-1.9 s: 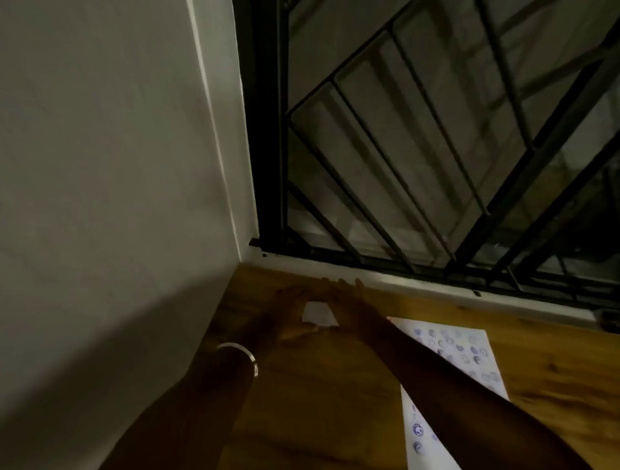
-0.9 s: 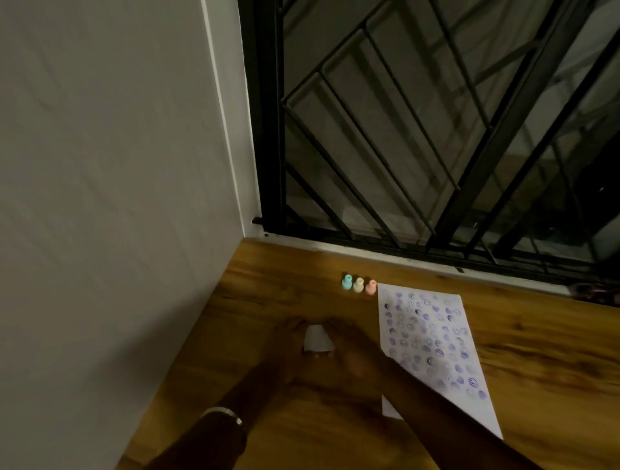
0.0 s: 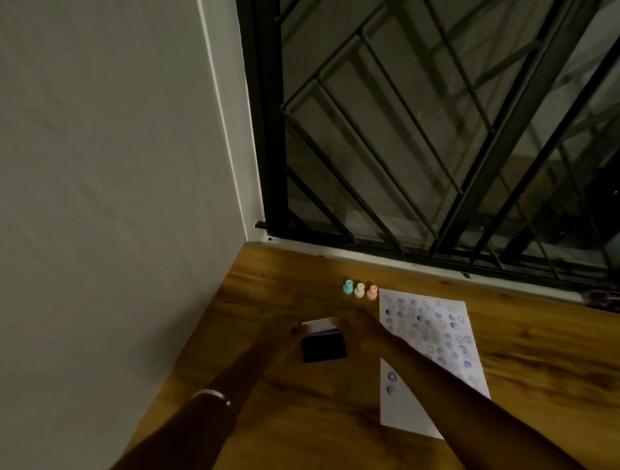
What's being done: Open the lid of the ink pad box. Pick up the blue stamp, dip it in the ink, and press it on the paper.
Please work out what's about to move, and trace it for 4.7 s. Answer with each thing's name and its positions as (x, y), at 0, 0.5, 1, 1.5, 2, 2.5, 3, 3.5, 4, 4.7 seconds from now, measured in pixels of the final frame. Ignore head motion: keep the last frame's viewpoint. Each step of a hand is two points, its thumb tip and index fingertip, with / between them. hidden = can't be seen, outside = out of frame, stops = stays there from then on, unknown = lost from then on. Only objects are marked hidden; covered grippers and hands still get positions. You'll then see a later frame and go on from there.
blue stamp: (348, 288) (348, 288) (348, 288) (347, 287) (335, 300) (323, 333) (326, 328) (325, 344) (325, 344) (337, 341)
blue stamp cap: hidden hidden hidden hidden hidden hidden (303, 332) (290, 347) hidden hidden
left hand: (308, 325)/(298, 338) (303, 323)/(297, 307) (304, 315)/(298, 300) (311, 305)/(308, 295) (326, 310)/(321, 296) (328, 334)/(327, 329) (313, 331)/(307, 324) (299, 346)/(295, 343) (319, 358)/(303, 354) (324, 360)/(308, 350)
right hand: (334, 321)/(334, 332) (336, 317)/(330, 301) (347, 292)/(346, 285) (351, 290)/(348, 280) (342, 303)/(335, 294) (323, 336)/(315, 325) (330, 325)/(323, 311) (326, 346)/(323, 332) (325, 345)/(323, 336) (339, 344)/(334, 330)

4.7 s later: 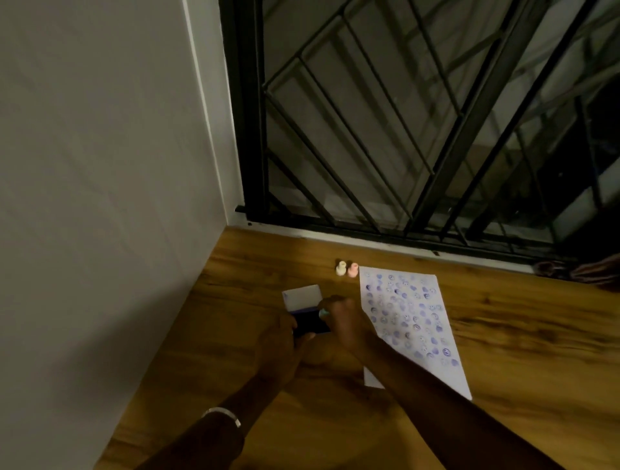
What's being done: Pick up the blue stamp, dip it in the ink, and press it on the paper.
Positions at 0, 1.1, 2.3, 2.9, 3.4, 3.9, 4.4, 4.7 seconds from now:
blue stamp: (323, 314) (393, 356) (391, 355) (383, 331) (352, 317) (344, 309) (344, 299) (337, 284)
left hand: (312, 331)/(296, 324) (385, 377)/(365, 337) (388, 377)/(366, 340) (352, 330)/(352, 329) (345, 305)/(344, 308) (340, 302)/(343, 303) (337, 296)/(339, 294) (331, 280)/(334, 280)
right hand: (325, 316)/(320, 304) (389, 356)/(387, 342) (388, 349)/(387, 342) (381, 329)/(377, 318) (353, 319)/(346, 312) (348, 309)/(338, 299) (344, 303)/(337, 291) (339, 285)/(334, 274)

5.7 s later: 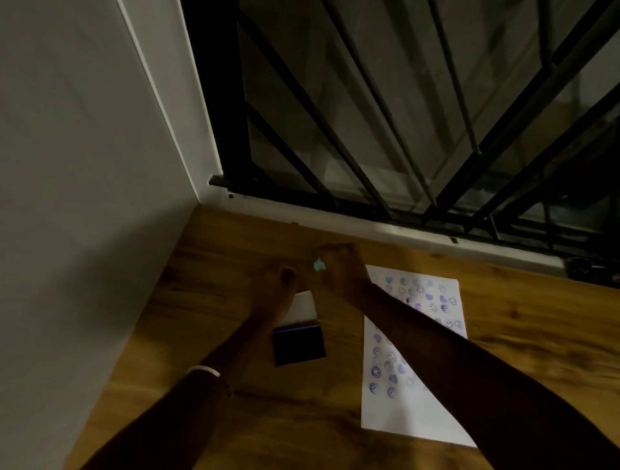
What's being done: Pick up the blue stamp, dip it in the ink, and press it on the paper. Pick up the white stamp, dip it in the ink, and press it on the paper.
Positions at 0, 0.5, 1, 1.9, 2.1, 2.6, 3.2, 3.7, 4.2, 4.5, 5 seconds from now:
white stamp: (339, 271) (338, 270) (329, 292) (306, 354) (311, 332) (308, 343) (309, 341) (308, 344) (360, 339) (408, 367) (416, 396)
white stamp cap: hidden hidden hidden hidden (282, 356) (275, 365) (277, 358) (277, 362) (280, 355) (334, 368) (369, 386)
left hand: (292, 269)/(295, 272) (289, 269)/(291, 271) (311, 298)/(307, 282) (322, 367)/(310, 348) (297, 364)/(292, 350) (292, 372)/(282, 363) (295, 363)/(282, 357) (297, 364)/(283, 353) (300, 357)/(285, 354) (352, 368)/(345, 374) (389, 385)/(371, 374)
right hand: (320, 270)/(315, 250) (342, 268)/(329, 261) (329, 293)/(323, 290) (310, 362)/(306, 351) (320, 339)/(305, 327) (308, 348)/(303, 336) (307, 341)/(301, 330) (307, 344)/(302, 333) (359, 339)/(356, 337) (404, 373)/(402, 357) (412, 402)/(411, 385)

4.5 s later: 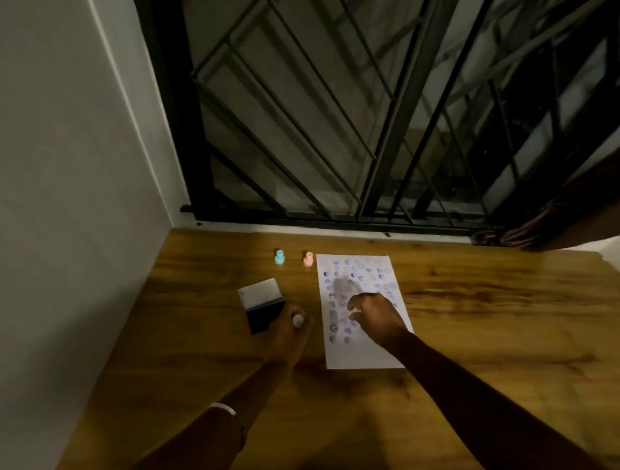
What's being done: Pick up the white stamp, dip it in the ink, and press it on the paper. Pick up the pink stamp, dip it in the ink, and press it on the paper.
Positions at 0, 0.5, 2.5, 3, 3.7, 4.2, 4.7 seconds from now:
white stamp: (355, 313) (365, 335) (325, 321) (312, 321) (305, 267) (293, 255) (295, 255)
white stamp cap: (297, 320) (328, 334) (311, 326) hidden hidden hidden hidden
left hand: (311, 318)/(306, 321) (342, 328)/(329, 326) (306, 311)/(317, 315) unknown
right hand: (352, 316)/(349, 306) (362, 337)/(360, 327) (325, 322)/(318, 323) (320, 318)/(312, 321) (307, 264)/(304, 266) (294, 251)/(293, 253) (310, 256)/(306, 259)

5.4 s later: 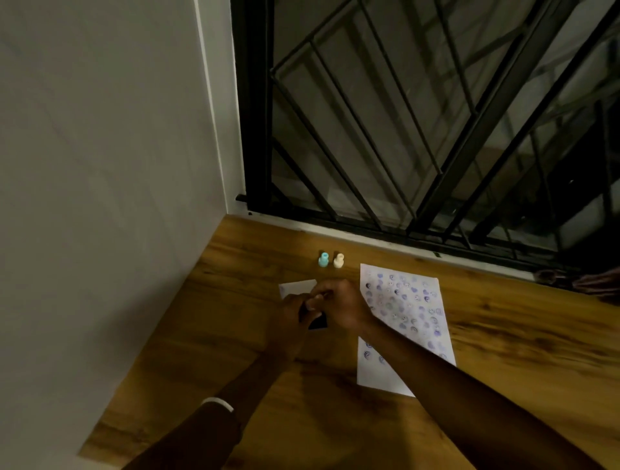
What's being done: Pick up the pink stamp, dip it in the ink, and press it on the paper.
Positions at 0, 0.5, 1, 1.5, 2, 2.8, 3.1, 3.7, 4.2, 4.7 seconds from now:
pink stamp: (316, 299) (315, 305) (315, 315) (314, 317) (393, 332) (417, 364) (413, 365) (415, 364) (416, 335) (358, 352)
pink stamp cap: hidden (281, 315) (277, 323) (279, 324) hidden hidden hidden hidden hidden (338, 357)
left hand: (319, 304)/(316, 301) (282, 311)/(285, 312) (284, 323)/(279, 320) (291, 324)/(284, 323) (285, 320)/(285, 326) (398, 382)/(389, 357) (397, 383)/(386, 359) (397, 385)/(388, 363) (391, 373)/(390, 359) (339, 353)/(350, 356)
right hand: (311, 300)/(309, 301) (315, 304)/(311, 307) (313, 315)/(311, 312) (314, 315)/(310, 312) (391, 332)/(387, 330) (418, 364)/(409, 363) (418, 364)/(405, 357) (414, 363)/(407, 360) (416, 336)/(408, 331) (359, 353)/(351, 358)

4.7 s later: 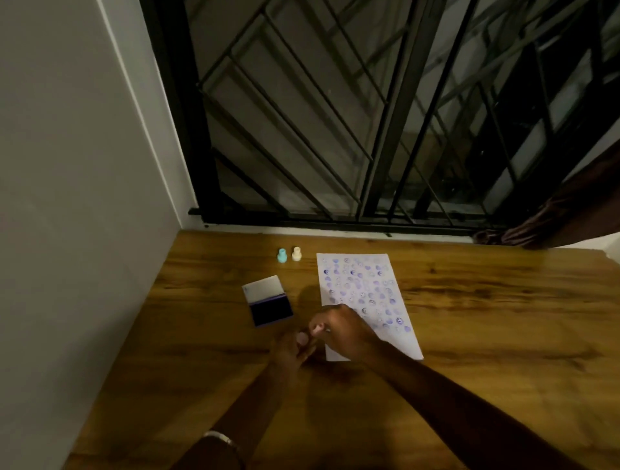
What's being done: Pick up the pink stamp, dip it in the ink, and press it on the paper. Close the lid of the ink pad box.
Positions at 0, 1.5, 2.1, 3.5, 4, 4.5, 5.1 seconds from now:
ink pad box with white lid: (267, 300) (267, 300) (267, 300) (271, 301) (275, 310) stops
pink stamp: (318, 329) (301, 297) (306, 248) stops
left hand: (304, 334)/(313, 335) (292, 288)/(297, 291) (280, 301)/(245, 282) (248, 291)/(243, 287) (250, 314)/(259, 309) (267, 325)/(261, 305) (271, 320)/(261, 294)
right hand: (320, 329)/(314, 335) (305, 300)/(296, 295) (305, 252)/(301, 234) (283, 288)/(288, 268) (295, 301)/(287, 297) (290, 322)/(283, 311) (288, 323)/(280, 306)

